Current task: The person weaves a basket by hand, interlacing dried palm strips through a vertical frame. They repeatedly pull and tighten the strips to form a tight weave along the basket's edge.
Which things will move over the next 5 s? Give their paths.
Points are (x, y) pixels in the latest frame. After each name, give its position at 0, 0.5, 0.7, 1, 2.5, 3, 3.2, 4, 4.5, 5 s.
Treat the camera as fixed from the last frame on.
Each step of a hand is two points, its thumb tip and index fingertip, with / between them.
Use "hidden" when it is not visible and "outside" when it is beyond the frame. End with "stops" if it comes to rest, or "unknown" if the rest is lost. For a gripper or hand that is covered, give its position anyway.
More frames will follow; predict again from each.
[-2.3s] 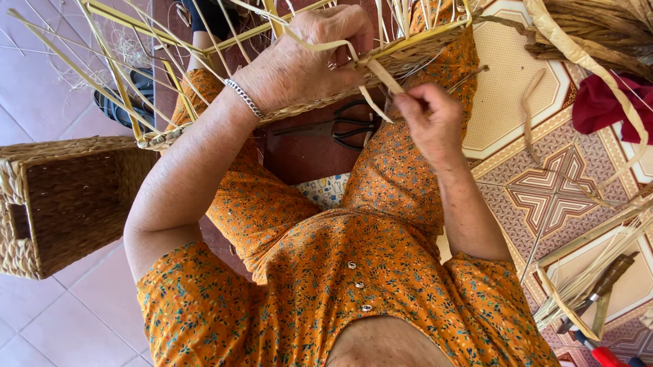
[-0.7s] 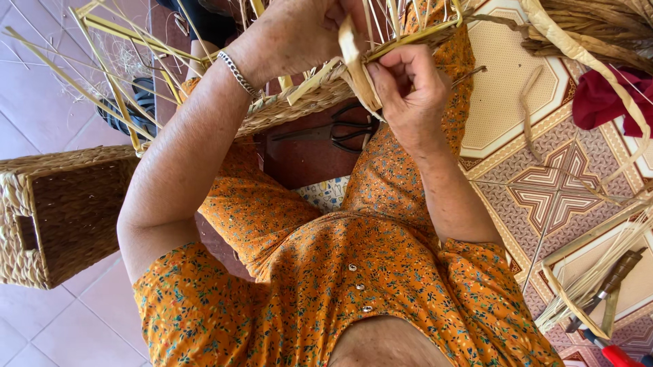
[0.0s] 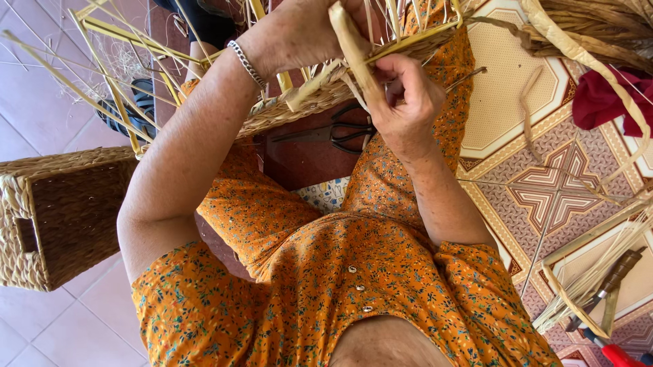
partly woven basket on a frame: (304, 102) (302, 97) (304, 99) (304, 106) (304, 102) (310, 101) (311, 102) (308, 99) (308, 96) (308, 89)
dried palm weaving strip: (357, 59) (401, 82) (408, 84) (380, 70) (366, 34) (362, 42) (371, 57) (417, 76) (394, 56) (410, 78)
left hand: (360, 59)/(357, 31) (349, 55)/(366, 47) (331, 64)/(366, 42) (359, 71)/(356, 42) (356, 20)/(364, 7) (376, 46)/(371, 36) (381, 39)/(376, 28) (362, 56)/(382, 55) (377, 28)/(375, 40) (374, 9)/(384, 13)
right hand: (368, 66)/(381, 65) (439, 116)/(443, 115) (442, 118)/(448, 107) (387, 83)/(399, 81) (409, 47)/(415, 51) (389, 54)/(403, 57) (388, 55)/(404, 53) (458, 88)/(459, 88) (403, 54)/(423, 65) (436, 97)/(438, 100)

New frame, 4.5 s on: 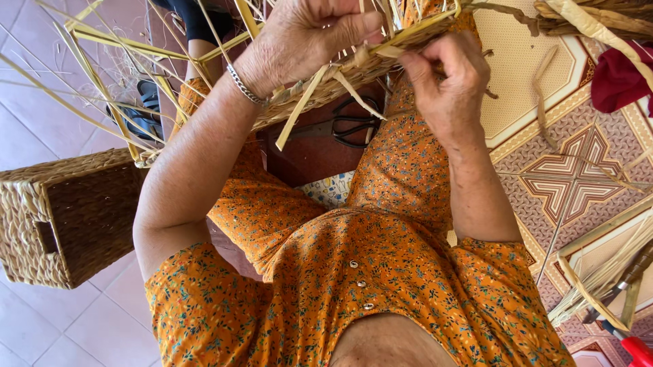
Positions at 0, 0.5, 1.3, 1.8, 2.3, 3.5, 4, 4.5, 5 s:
partly woven basket on a frame: (306, 98) (304, 92) (300, 115) (304, 106) (305, 104) (305, 98) (304, 100) stops
dried palm weaving strip: (394, 53) (411, 76) (377, 61) (387, 22) (379, 30) (396, 59) (423, 76) (378, 32) (382, 29)
left hand: (375, 27)/(373, 38) (369, 8)/(380, 11) (365, 45)/(381, 31) (376, 48)/(377, 32) (373, 38)/(368, 21) (373, 65)/(373, 46) (359, 21)/outside (365, 39)/(378, 12) (387, 23)/(393, 11)
right hand: (404, 51)/(425, 61) (438, 96)/(440, 98) (426, 54)/(414, 71) (388, 59)/(400, 58) (384, 59)/(395, 55) (407, 69)/(423, 78) (455, 91)/(445, 90) (383, 46)/(390, 66) (407, 47)/(421, 48)

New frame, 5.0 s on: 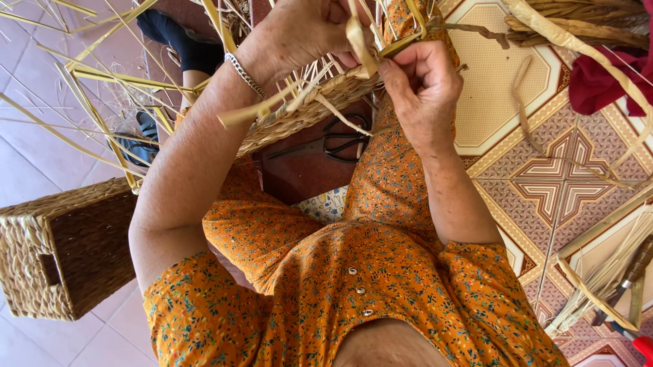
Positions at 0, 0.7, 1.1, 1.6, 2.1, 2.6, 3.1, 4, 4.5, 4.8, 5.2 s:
dried palm weaving strip: (360, 46) (360, 42) (352, 46) (364, 54) (404, 71) (397, 73) (391, 58) (374, 46) (378, 47) (369, 45) (390, 69)
left hand: (364, 40)/(369, 29) (362, 55)/(361, 36) (358, 68)/(367, 38) (357, 58)/(373, 40) (379, 40)/(383, 44) (374, 26)/(379, 40) (377, 37)/(392, 16) (376, 54)/(379, 34) (382, 49)/(377, 37) (373, 62)/(377, 46) (372, 57)/(383, 50)
right hand: (385, 60)/(398, 60) (383, 58)/(397, 57) (373, 65)/(390, 58) (406, 74)/(407, 80) (419, 83)/(426, 72) (409, 76)/(420, 85) (403, 82)/(407, 96) (392, 59)/(402, 59) (386, 59)/(398, 57) (381, 67)/(395, 65) (426, 79)/(431, 86)

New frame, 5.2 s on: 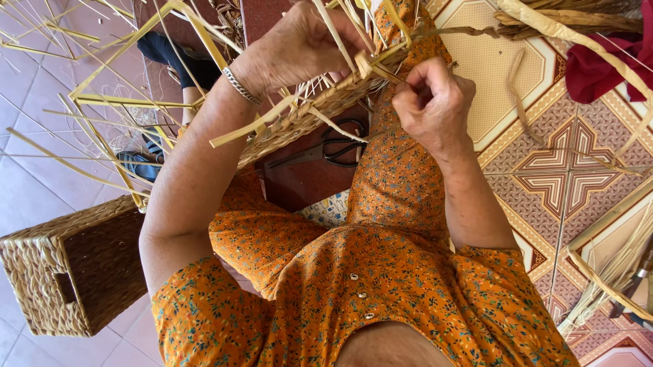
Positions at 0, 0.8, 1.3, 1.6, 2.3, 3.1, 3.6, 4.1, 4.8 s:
dried palm weaving strip: (375, 69) (342, 110) (358, 30) (356, 35) (352, 44) (381, 54) (397, 74) (369, 21) hidden
left hand: (353, 60)/(363, 52) (357, 75)/(367, 51) (360, 22)/(350, 23) unknown
right hand: (412, 76)/(417, 83) (374, 63)/(379, 67) (404, 39)/(426, 26) (380, 53)/(416, 34) (375, 54)/(397, 51) (399, 57)/(406, 64) (440, 88)/(439, 93) (394, 1)/(389, 7) (378, 52)/(394, 48)

